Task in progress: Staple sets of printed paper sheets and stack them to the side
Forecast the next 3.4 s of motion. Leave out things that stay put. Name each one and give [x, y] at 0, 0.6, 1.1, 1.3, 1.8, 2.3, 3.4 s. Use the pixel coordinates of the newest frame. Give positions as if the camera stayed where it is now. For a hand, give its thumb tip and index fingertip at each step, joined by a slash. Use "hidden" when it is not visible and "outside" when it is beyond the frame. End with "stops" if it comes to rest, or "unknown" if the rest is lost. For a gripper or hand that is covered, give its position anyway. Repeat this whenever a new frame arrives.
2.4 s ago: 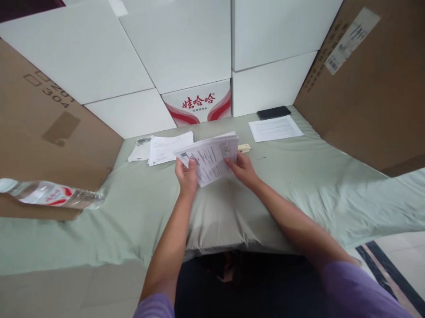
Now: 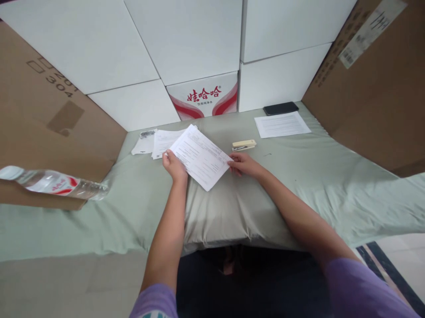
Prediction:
set of printed paper sheets: [201, 156] [202, 154] [213, 165] [218, 170] [226, 175] stops
left hand: [166, 148]/[173, 155] [183, 145]/[185, 145] [197, 151]/[197, 151] [201, 154]/[203, 155] [213, 162]/[210, 157] stops
right hand: [225, 164]/[227, 164] [227, 159]/[229, 160] [225, 165]/[233, 172] [226, 167]/[229, 171] [239, 167]/[240, 168] [249, 150]/[252, 155] [233, 134]/[234, 137]

